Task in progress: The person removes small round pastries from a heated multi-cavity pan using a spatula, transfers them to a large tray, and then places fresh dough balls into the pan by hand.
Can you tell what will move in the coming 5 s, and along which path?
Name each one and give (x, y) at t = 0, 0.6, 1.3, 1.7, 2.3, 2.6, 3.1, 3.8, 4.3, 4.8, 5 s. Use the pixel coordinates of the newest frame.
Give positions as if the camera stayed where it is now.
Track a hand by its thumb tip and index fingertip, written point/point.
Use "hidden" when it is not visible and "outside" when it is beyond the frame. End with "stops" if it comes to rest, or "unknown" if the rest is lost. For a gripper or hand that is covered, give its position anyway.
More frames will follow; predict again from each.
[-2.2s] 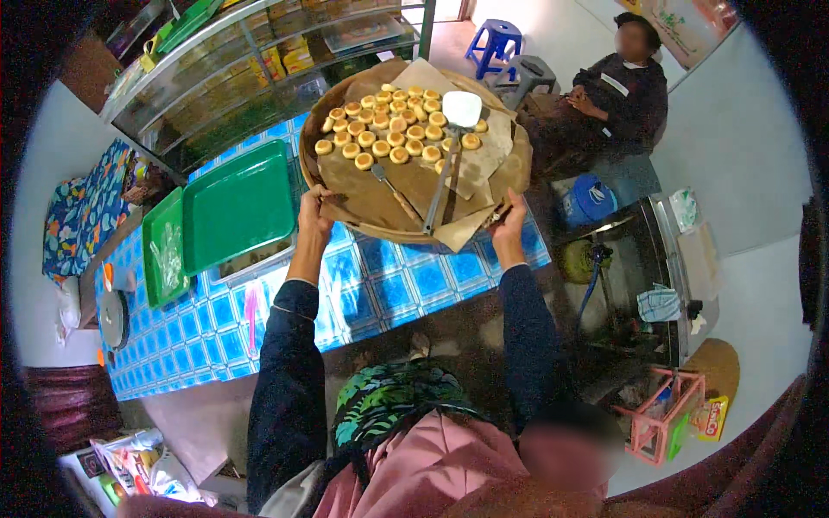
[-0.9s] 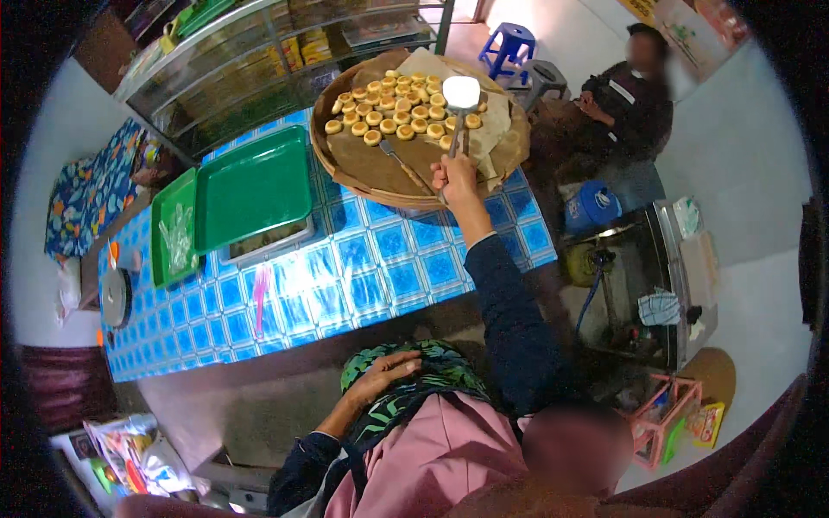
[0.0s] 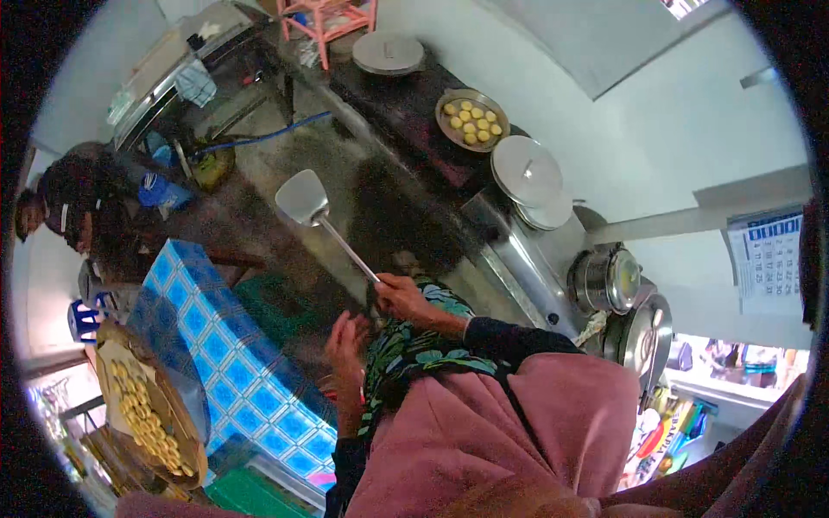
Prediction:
long metal spatula: (326, 225) (321, 221) (335, 214) (336, 216) (339, 194) (316, 214) (301, 219) (322, 207) (306, 185) (232, 160) (237, 145)
round aluminium lid: (526, 170) (530, 160) (479, 104) (480, 110) stops
round aluminium lid: (548, 207) (548, 207) (548, 207) (548, 207) (552, 214) (619, 217) (575, 189) (548, 197) (552, 174) stops
round aluminium lid: (387, 52) (387, 52) (387, 52) (387, 52) (387, 52) (387, 52) (387, 52) (387, 52) (387, 52) (399, 66) (429, 56)
left hand: (349, 324)/(352, 314) (361, 238)/(370, 242) (377, 224)/(389, 229) (375, 226)/(388, 232) (376, 211)/(387, 219) (352, 229)/(364, 237) (342, 237)/(354, 244) (364, 221)/(375, 229) (350, 185)/(359, 193) (263, 154)/(271, 158) (266, 139)/(274, 144)
right hand: (375, 288)/(368, 286) (523, 173)/(541, 167) (476, 120)/(481, 106) (474, 127)/(479, 116) (565, 207)/(576, 206) (623, 218)/(632, 216) (583, 191)/(588, 192) (555, 197)/(561, 195) (468, 99)/(468, 97) (406, 80)/(415, 82) (445, 77)/(454, 78)

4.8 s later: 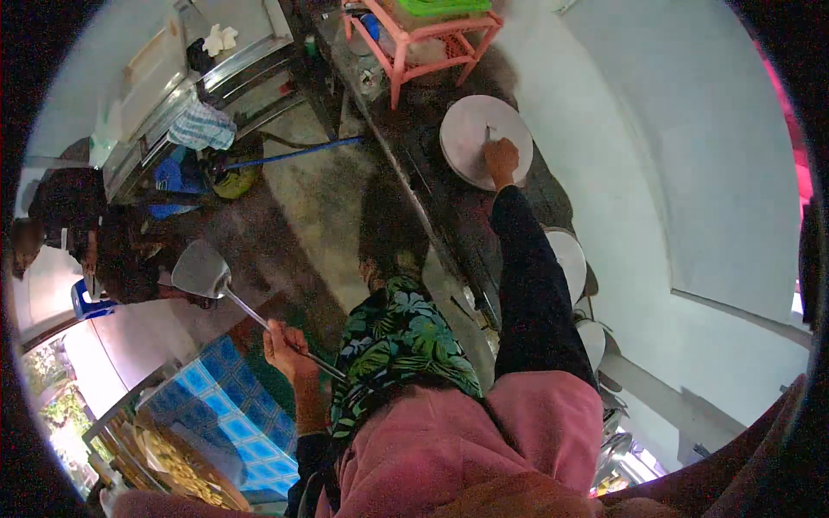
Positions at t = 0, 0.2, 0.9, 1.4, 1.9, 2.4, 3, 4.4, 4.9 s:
long metal spatula: (233, 295) (236, 268) (255, 196) (259, 208) (200, 392) (221, 500) (222, 476) hidden hidden
wooden-handled fork: hidden hidden hidden hidden (219, 507) hidden hidden (526, 144) (520, 131)
round aluminium lid: (486, 141) (533, 144) (556, 215) (533, 204) hidden hidden hidden (561, 208) (561, 208)
left hand: (271, 321)/(282, 331) (273, 298)/(284, 307) (292, 236)/(301, 247) (302, 232)/(310, 236) (231, 387)/(248, 383) (271, 502)/(267, 494) (284, 470)/(283, 463) (475, 134)/(474, 127) (491, 132)/(493, 121)
right hand: (488, 143)/(499, 147) (540, 159)/(550, 162) (556, 235)/(563, 240) (528, 182)/(532, 179) (321, 326)/(313, 317) (227, 480)/(225, 475) (214, 460)/(211, 455) (526, 153)/(531, 152) (517, 143)/(520, 144)

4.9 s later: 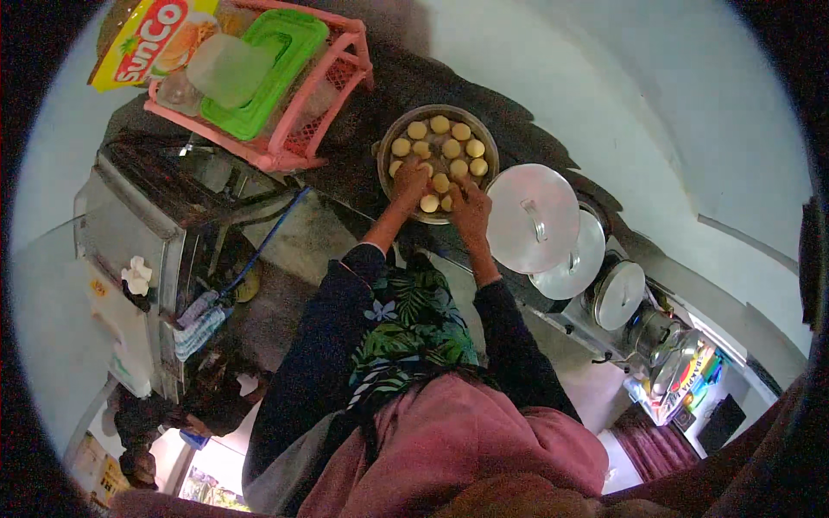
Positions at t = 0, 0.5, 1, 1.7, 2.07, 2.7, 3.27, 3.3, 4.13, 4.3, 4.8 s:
wooden-handled fork: (448, 175) (451, 192) (461, 207) (485, 183) (476, 182) (473, 151) (470, 154) (468, 154) (450, 160) (442, 162) (446, 171)
left hand: (423, 170)/(418, 153) (417, 180)/(414, 190) (434, 194)/(429, 201) (441, 169)/(438, 178) (436, 168)/(428, 159) (451, 149)/(445, 146) (432, 144)/(426, 142) (431, 141)/(425, 137) (411, 144)/(407, 145) (406, 142)/(402, 141) (382, 168)/(375, 155)
right hand: (453, 189)/(457, 182) (454, 204)/(458, 199) (473, 229)/(473, 223) (486, 201)/(491, 194) (478, 195)/(480, 188) (481, 170)/(486, 165) (474, 177)/(480, 170) (472, 175)/(478, 168) (448, 172)/(454, 164) stops

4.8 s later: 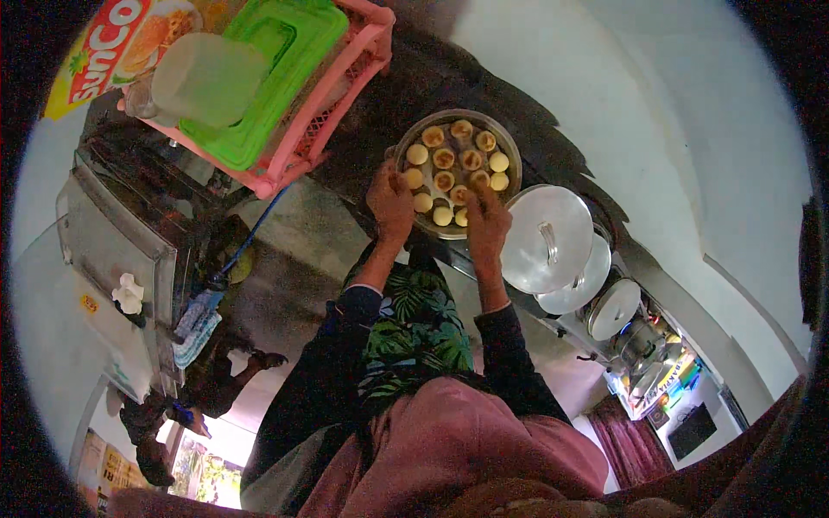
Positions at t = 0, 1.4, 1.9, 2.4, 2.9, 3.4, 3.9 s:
wooden-handled fork: (470, 188) (446, 224) (452, 232) (453, 233) (461, 243) (453, 229) (487, 239)
left hand: (397, 172)/(390, 157) (406, 204)/(386, 175) (406, 211)/(392, 182) (420, 209)/(408, 188) (433, 216)/(423, 219) (426, 206)/(414, 212) (447, 220)/(440, 217)
right hand: (472, 193)/(479, 183) (448, 234)/(454, 223) (459, 253)/(463, 243) (460, 260)/(465, 249) (469, 265)/(472, 256) (464, 257)/(467, 246) (488, 267)/(491, 255)

